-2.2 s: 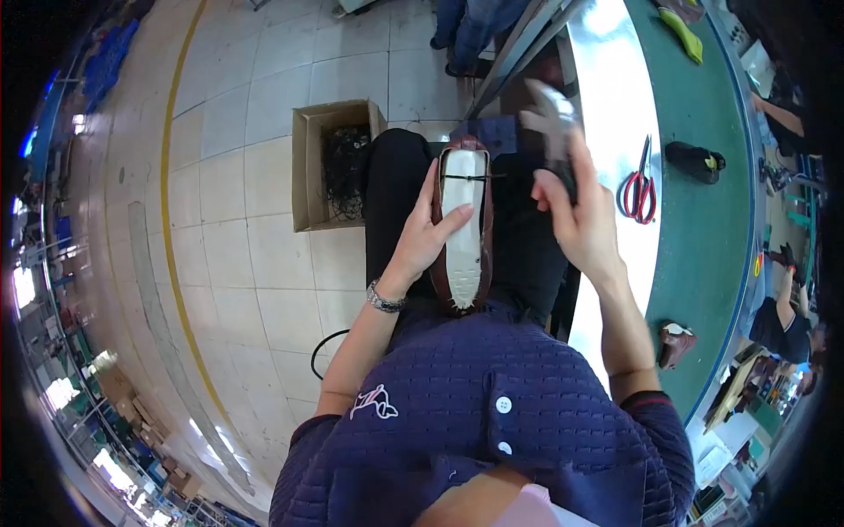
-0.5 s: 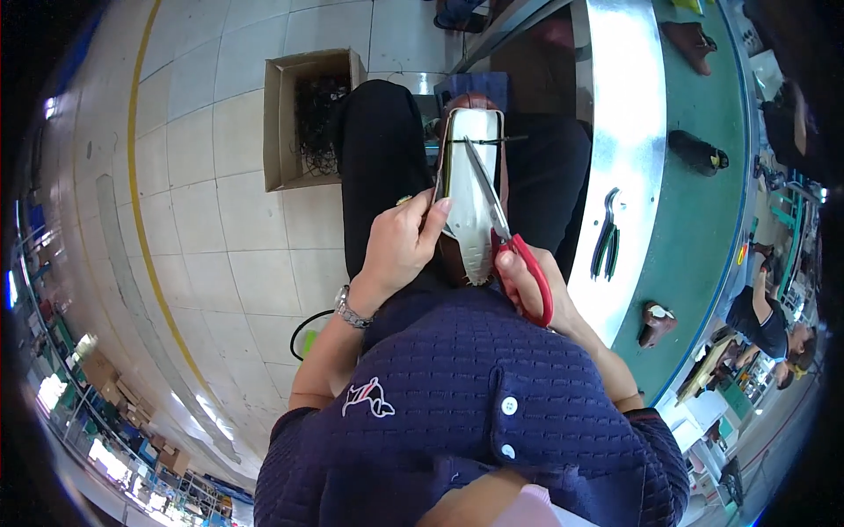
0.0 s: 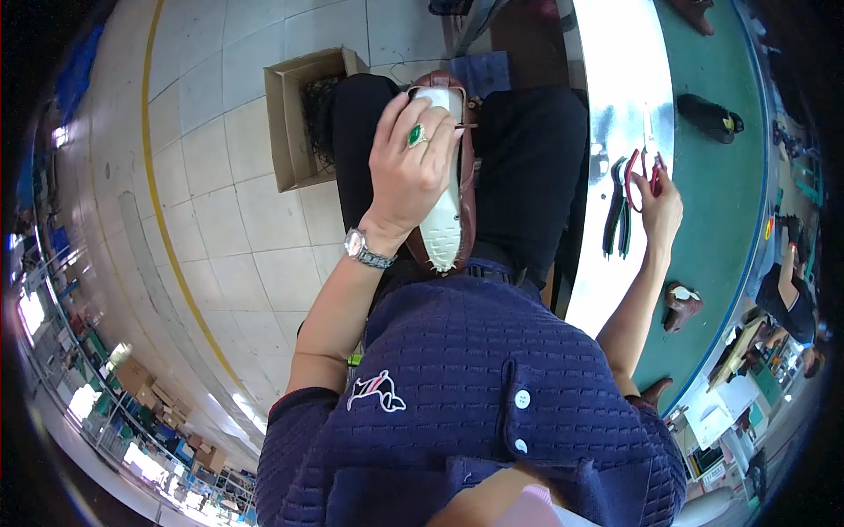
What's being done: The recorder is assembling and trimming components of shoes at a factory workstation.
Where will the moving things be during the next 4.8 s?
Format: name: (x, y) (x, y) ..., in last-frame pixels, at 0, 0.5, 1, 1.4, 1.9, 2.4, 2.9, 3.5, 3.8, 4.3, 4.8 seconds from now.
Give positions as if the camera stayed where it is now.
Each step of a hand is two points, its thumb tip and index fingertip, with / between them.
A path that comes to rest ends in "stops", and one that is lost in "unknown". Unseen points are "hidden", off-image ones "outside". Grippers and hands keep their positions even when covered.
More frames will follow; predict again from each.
brown leather boot with white insole: (444, 178) (434, 172) (427, 173) (488, 149) (521, 87) (501, 85) (506, 87) (494, 85) (494, 86) (499, 82) (486, 83)
green-handled lasting pliers: (618, 203) (618, 203) (618, 199) (621, 197) (638, 175) (592, 92) (581, 109) (579, 68) (580, 61) (564, 67) (553, 47)
red-handled scissors: (649, 158) (650, 128) stops
thin black band: (459, 126) (250, 92) hidden hidden hidden hidden hidden hidden hidden hidden hidden
left hand: (454, 132)/(450, 120) (244, 97)/(224, 89) (396, 180)/(388, 203) (492, 196)/(468, 189) (538, 58)/(522, 58) (510, 126)/(502, 28) (510, 121)/(517, 60) (513, 106)/(514, 55) (510, 111)/(514, 63) (517, 108)/(518, 63) (515, 103)/(511, 64)
right hand: (636, 174)/(655, 173) (643, 159)/(653, 153) (604, 194)/(627, 185) (621, 194)/(626, 186) (617, 185)/(632, 148) (581, 114)/(562, 59) (566, 136)/(568, 81) (573, 99)/(561, 43) (576, 89)/(568, 41) (570, 99)/(564, 48) (556, 94)/(553, 35)

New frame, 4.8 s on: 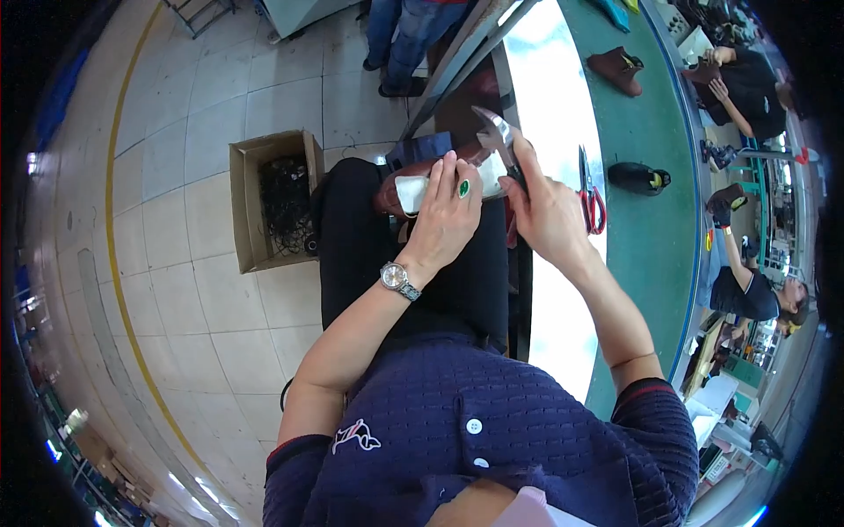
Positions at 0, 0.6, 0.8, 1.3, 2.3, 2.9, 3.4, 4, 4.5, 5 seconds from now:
brown leather boot with white insole: (448, 182) (463, 175) (460, 173) (452, 174) (461, 202) (398, 249) (398, 243) (394, 244) (388, 245) (386, 241)
green-handled lasting pliers: (512, 161) (489, 213) (490, 212) (497, 159) (520, 153) (434, 269) (430, 276) (419, 184) (405, 195) (407, 223)
left hand: (472, 197)/(471, 164) (450, 194)/(438, 137) (434, 204)/(437, 156) (428, 204)/(434, 161) (432, 231)/(401, 140) (376, 260)/(369, 238) (377, 213)/(388, 191) (391, 214)/(386, 181) (393, 222)/(388, 188) (376, 240)/(381, 204)
right hand: (508, 188)/(506, 137) (479, 229)/(478, 192) (487, 227)/(481, 186) (489, 188)/(485, 126) (518, 170)/(521, 134) (452, 297)/(419, 248) (438, 290)/(404, 246) (433, 200)/(387, 167) (414, 211)/(370, 164) (421, 237)/(387, 196)

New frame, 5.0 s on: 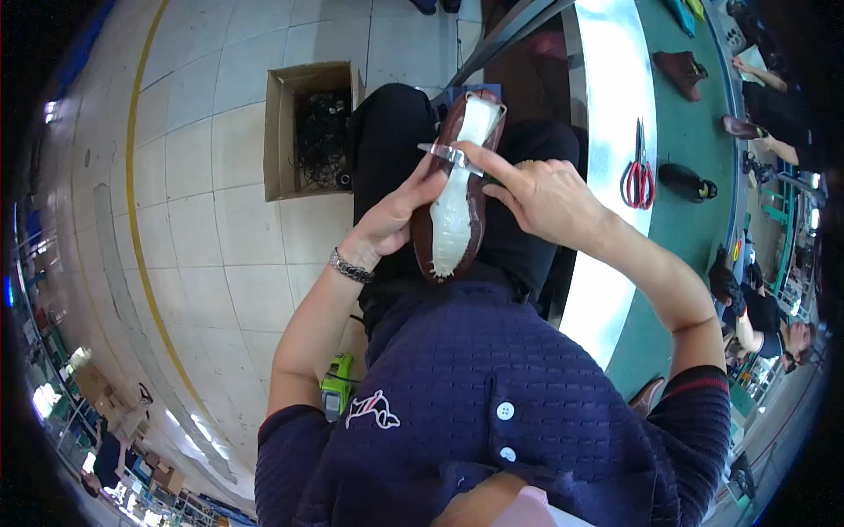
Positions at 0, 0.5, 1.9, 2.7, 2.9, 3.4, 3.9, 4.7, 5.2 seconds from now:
brown leather boot with white insole: (456, 187) (465, 187) (458, 180) (484, 203) (488, 217) (473, 238) (466, 221) (479, 224) (482, 234)
green-handled lasting pliers: (483, 171) (478, 193) (478, 205) (554, 250) (531, 270) (515, 291) (499, 271) (514, 286) (517, 295)
left hand: (450, 183)/(452, 149) (467, 209)/(446, 151) (449, 232)/(442, 179) (476, 271)/(457, 154) (460, 270)/(460, 164) (491, 204)/(486, 201) (486, 183)/(486, 193) (495, 180)/(495, 190) (495, 195)/(494, 200)
right hand: (495, 188)/(467, 139) (494, 209)/(459, 163) (495, 224)/(448, 168) (537, 264)/(536, 245) (521, 257)/(508, 282) (500, 283)/(515, 318) (474, 270)/(505, 310) (496, 288)/(503, 280) (500, 287)/(503, 289)

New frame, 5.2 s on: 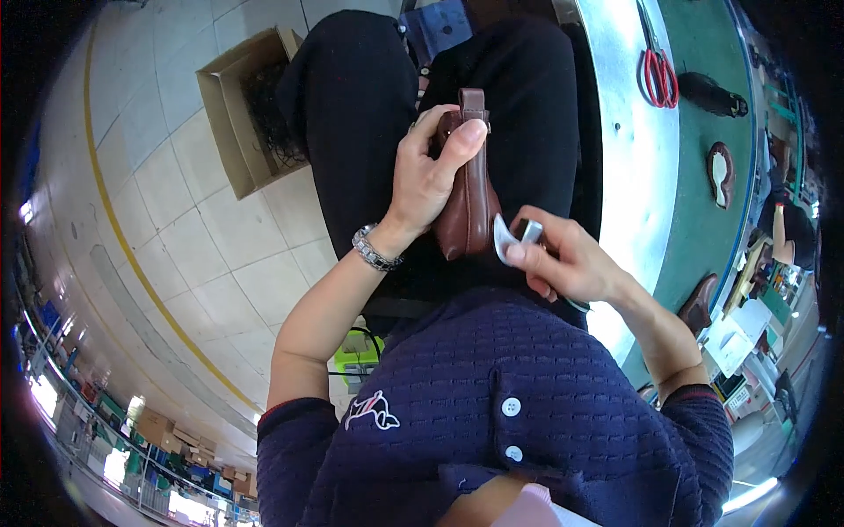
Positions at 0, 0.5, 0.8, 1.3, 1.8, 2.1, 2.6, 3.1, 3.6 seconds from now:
brown leather boot with white insole: (468, 182) (460, 186) (461, 182) (463, 182) (501, 209) (496, 208) (498, 243) (515, 211) (684, 231)
green-handled lasting pliers: (534, 257) (528, 227) (518, 235) (630, 171) (635, 177) stops
left hand: (472, 125)/(475, 131) (472, 129)/(472, 133) (473, 124)/(474, 131) (446, 115)/(467, 141) (508, 153)/(495, 160) (493, 158)/(480, 131) (442, 137)/(506, 193) (570, 161)/(554, 200) (713, 110)/(692, 138)
right hand: (508, 251)/(515, 248) (490, 233)/(519, 229) (485, 241)/(514, 224) (625, 181)/(631, 150) (512, 244)/(511, 205) (497, 244)/(520, 229) (550, 266)/(528, 244) (543, 94)/(507, 91) (687, 180)/(673, 162)

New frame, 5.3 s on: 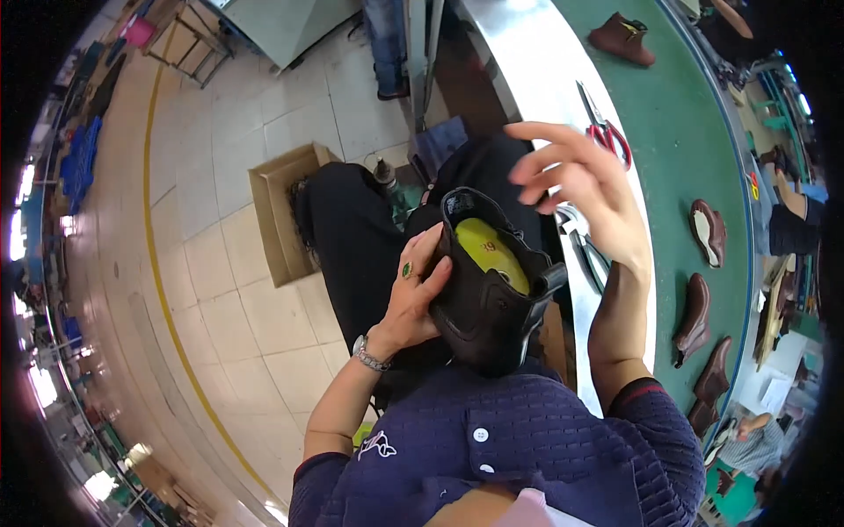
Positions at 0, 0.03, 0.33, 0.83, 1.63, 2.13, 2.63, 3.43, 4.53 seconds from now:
green-handled lasting pliers: (584, 245) (584, 245) (584, 245) (584, 245) (584, 245) (584, 245) (568, 225) (517, 203) (438, 155)
black leather boot: (491, 283) (488, 285) (461, 275) (443, 250) (445, 256) (439, 231) (395, 217) (431, 238) (482, 256)
left hand: (466, 307)/(453, 252) (462, 308)/(448, 257) (454, 316)/(428, 247) (449, 302)/(413, 231) (447, 229)/(422, 222) (410, 237)/(396, 181) (399, 262)/(386, 221) (381, 180)/(367, 168) (375, 139)/(384, 127)
right hand: (536, 206)/(510, 163) (508, 182)/(489, 142) (453, 200)/(437, 192) (454, 207)/(443, 198) (431, 306)/(446, 233) (452, 305)/(446, 224) (542, 223)/(556, 190) (512, 213)/(504, 176) (397, 158)/(420, 129)

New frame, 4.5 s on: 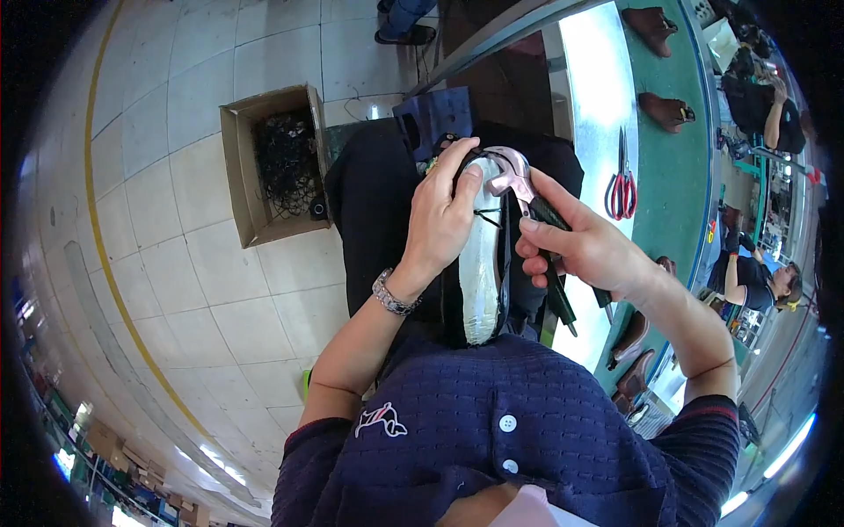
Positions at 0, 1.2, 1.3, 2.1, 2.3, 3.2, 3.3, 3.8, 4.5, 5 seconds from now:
green-handled lasting pliers: (537, 217) (526, 210) (522, 216) (550, 184) (523, 192) (603, 245) (583, 250) (524, 288) (538, 331) (539, 321)
black leather boot: (477, 250) (473, 250) (472, 252) (472, 250) (474, 247) (483, 251) (501, 244) (482, 282) (495, 291) (501, 304)
left hand: (475, 170)/(473, 146) (469, 154)/(463, 141) (473, 160)/(471, 150) (471, 164)/(468, 143) (467, 160)/(470, 137) (500, 307)/(465, 218) (496, 318)/(464, 216) (482, 288)/(469, 213) (508, 265)/(494, 253) (521, 277)/(499, 266)
right hand: (521, 230)/(520, 175) (532, 239)/(522, 179) (534, 237)/(523, 179) (554, 220)/(557, 146) (527, 205)/(528, 135) (550, 282)/(570, 200) (527, 307)/(553, 222) (483, 338)/(497, 284) (534, 338)/(527, 333) (534, 325)/(545, 329)

